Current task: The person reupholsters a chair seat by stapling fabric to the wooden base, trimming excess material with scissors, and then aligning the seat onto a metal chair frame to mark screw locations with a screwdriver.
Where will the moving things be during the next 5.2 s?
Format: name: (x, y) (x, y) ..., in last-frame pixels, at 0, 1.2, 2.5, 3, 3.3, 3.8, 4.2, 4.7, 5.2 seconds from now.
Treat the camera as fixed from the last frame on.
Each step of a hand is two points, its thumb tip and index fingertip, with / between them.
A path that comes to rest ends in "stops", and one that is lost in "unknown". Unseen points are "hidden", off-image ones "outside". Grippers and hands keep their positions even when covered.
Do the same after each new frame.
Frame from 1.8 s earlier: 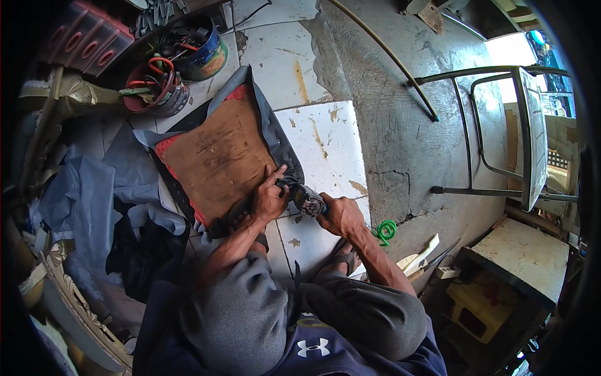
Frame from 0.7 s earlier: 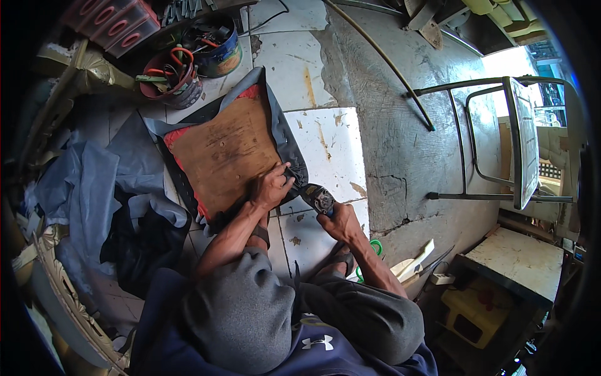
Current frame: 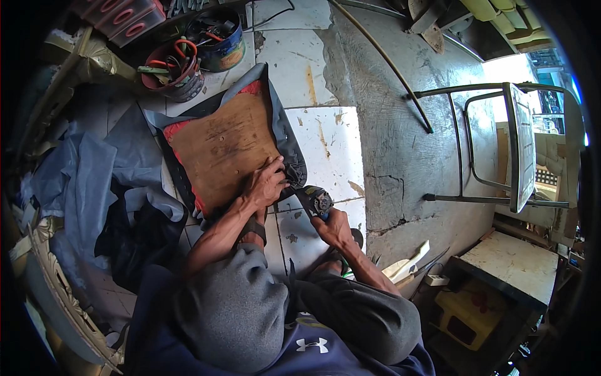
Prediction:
wooden chair seat with black cover: (225, 149) (225, 147) (273, 140) stops
blue pneumatic staple gun: (316, 202) (339, 204) (372, 211) (327, 223) (318, 218) (328, 219) (326, 214) (337, 213) (332, 202)
left hand: (285, 185)/(283, 180) (280, 118)/(266, 115) (315, 206)/(313, 201) (295, 196)/(300, 191) (294, 195)/(300, 192) (310, 199)/(310, 187) (303, 197)/(306, 184) (306, 185)/(303, 180) (305, 184)/(303, 181)
right hand: (314, 220)/(322, 220) (334, 219)/(341, 220) (363, 223)/(366, 223) (329, 237)/(333, 225) (325, 231)/(329, 220) (334, 233)/(336, 220) (336, 226)/(335, 213) (344, 225)/(342, 210) (341, 214)/(342, 202)

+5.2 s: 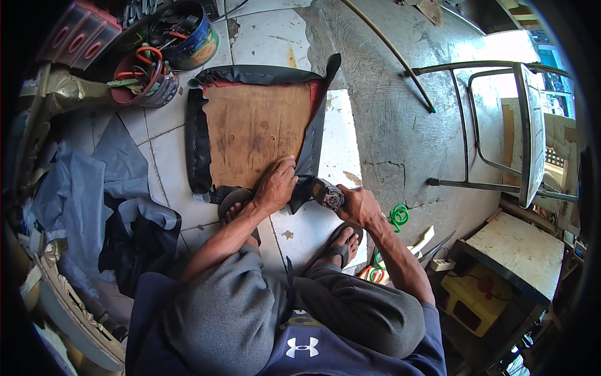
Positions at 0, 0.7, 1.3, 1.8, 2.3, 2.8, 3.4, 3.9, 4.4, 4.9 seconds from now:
wooden chair seat with black cover: (254, 133) (252, 133) (248, 127) (246, 126) (247, 127) (245, 125) (246, 123) stops
blue pneumatic staple gun: (327, 195) (349, 205) (342, 194) (329, 187) (341, 192) (325, 191) (317, 194) (313, 195) (352, 210) (334, 204)
left hand: (296, 178)/(293, 175) (289, 213)/(285, 198) (312, 182)/(309, 176) (306, 171)/(306, 172) (304, 180)/(297, 172) (300, 174)/(299, 172) (297, 172)/(301, 170) (306, 157)/(303, 153) (315, 117)/(308, 106) (300, 123)/(298, 112)
right hand: (337, 206)/(337, 194) (349, 224)/(351, 207) (341, 214)/(346, 197) (330, 204)/(335, 190) (334, 207)/(340, 208) (322, 209)/(329, 207) (316, 211)/(323, 208) (313, 213)/(321, 210) (345, 226)/(349, 233) (328, 220)/(329, 222)

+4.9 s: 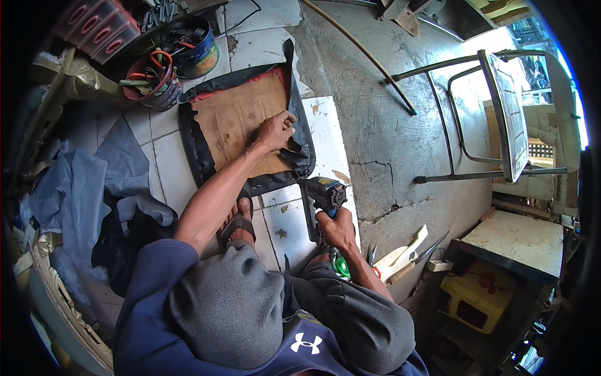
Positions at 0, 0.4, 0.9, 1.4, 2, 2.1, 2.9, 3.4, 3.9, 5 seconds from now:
blue pneumatic staple gun: (325, 199) (359, 187) (356, 188) (347, 184) (358, 188) (370, 183) (384, 204) (376, 199) (384, 204) (397, 216)
long knife with wooden handle: (420, 258) (420, 258) (420, 258) (420, 258) (420, 258) (422, 262) (417, 236) (414, 222) (435, 231) (420, 230)
left hand: (290, 128)/(289, 119) (334, 206)/(329, 176) (333, 207)/(324, 184) (322, 200)/(313, 179) (360, 197)/(352, 204) (377, 181)/(366, 190) (395, 191)/(386, 199) (388, 188)/(380, 194) (395, 199)/(386, 202) (376, 252)/(382, 223)
right hand: (319, 214)/(321, 219) (355, 199)/(347, 188) (352, 198)/(349, 206) (342, 195)/(339, 197) (398, 222)/(396, 226) (399, 258)/(407, 265) (377, 254)/(391, 254) (374, 250)/(387, 250) (406, 234)/(408, 237) (409, 213)/(395, 211)

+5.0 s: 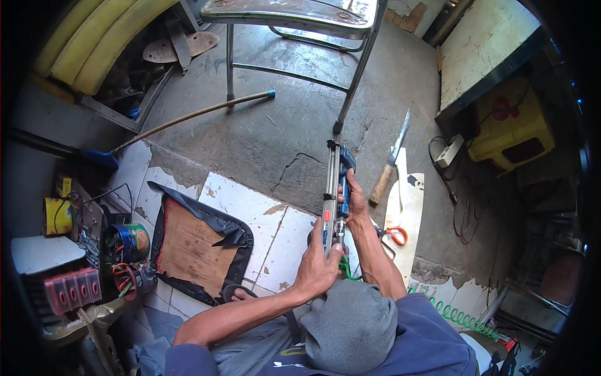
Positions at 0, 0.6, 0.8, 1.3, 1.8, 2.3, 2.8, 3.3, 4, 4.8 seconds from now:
blue pneumatic staple gun: (336, 191) (344, 192) (344, 195) (344, 193) (343, 198) (343, 191) (336, 200) (308, 208) (290, 220) (288, 195)
strip of metal staples: hidden hidden hidden hidden hidden hidden (86, 244) (162, 211) (262, 209) hidden
left hand: (338, 247)/(322, 217) (337, 250)/(326, 220) (339, 252)/(326, 225) (343, 248)/(328, 219) (322, 256)/(316, 232) (105, 237)/(97, 234) (86, 243)/(86, 243) (151, 212)/(154, 215) (261, 210)/(257, 201) (233, 214)/(238, 212)
right hand: (353, 169)/(340, 181) (357, 176)/(348, 180) (358, 177)/(351, 190) (355, 173)/(351, 191) (359, 162)/(340, 165) (350, 164)/(327, 163) (348, 168)/(325, 175) (316, 170)/(311, 200) (300, 180)/(285, 208) (298, 191)/(288, 198)

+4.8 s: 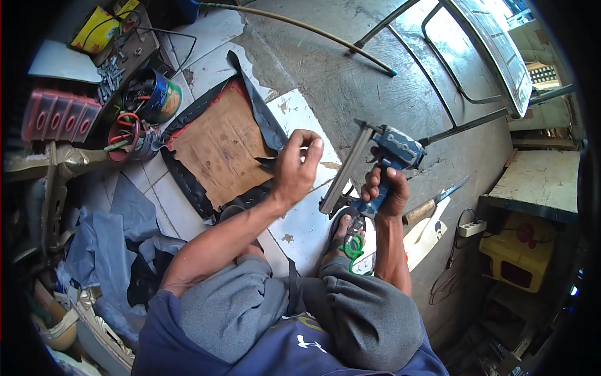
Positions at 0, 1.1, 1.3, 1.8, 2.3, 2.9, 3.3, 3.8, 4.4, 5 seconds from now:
wooden chair seat with black cover: (222, 147) (221, 149) (222, 148) (230, 148) (229, 158) (222, 182) (222, 173) (218, 171) stops
blue pneumatic staple gun: (376, 167) (285, 200) (297, 196) (347, 195) (340, 194) (355, 197) (347, 196) (346, 195) (295, 213) (310, 205)
left hand: (316, 146)/(317, 147) (282, 173)/(284, 171) (269, 138)/(264, 130) (286, 132)/(274, 124) (270, 185)/(277, 185) (281, 228)/(265, 220) (285, 191)/(276, 190) (303, 212)/(296, 197) (279, 198)/(275, 188) (276, 194)/(271, 193)
right hand: (388, 171)/(372, 169) (285, 215)/(295, 203) (294, 211)/(307, 213) (339, 206)/(341, 213) (338, 204)/(340, 212) (346, 207)/(347, 214) (341, 208)/(344, 215) (340, 209)/(343, 215) (306, 226)/(307, 209) (320, 218)/(313, 198)

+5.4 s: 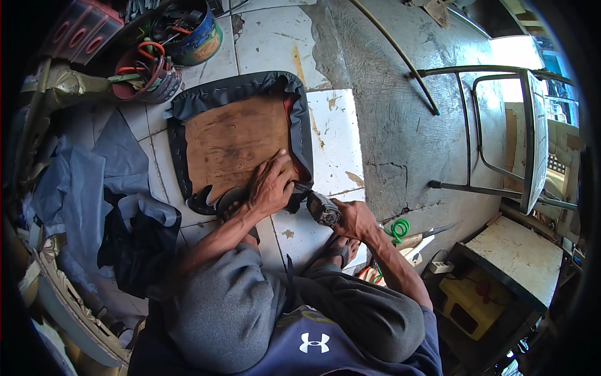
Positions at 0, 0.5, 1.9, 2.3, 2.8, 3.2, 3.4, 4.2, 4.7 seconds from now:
wooden chair seat with black cover: (239, 143) (239, 144) (238, 143) (242, 140) (245, 131) (244, 130) (242, 129) (242, 128) (250, 133)
blue pneumatic staple gun: (323, 210) (324, 202) (332, 178) (352, 198) (343, 192) (328, 178) (328, 175) (311, 187) (391, 195)
left hand: (296, 185)/(291, 180) (297, 188)/(294, 185) (294, 188)/(286, 182) (285, 202)/(284, 193) (304, 171)/(299, 169) (300, 165)/(297, 165) (297, 163)/(294, 162) (299, 162)/(294, 161) (229, 147)/(222, 134)
right hand: (334, 225)/(333, 204) (335, 216)/(330, 192) (339, 192)/(337, 173) (346, 214)/(350, 207) (341, 210)/(346, 199) (328, 194)/(333, 183) (328, 193)/(334, 186) (309, 201)/(317, 197) (374, 201)/(395, 188)

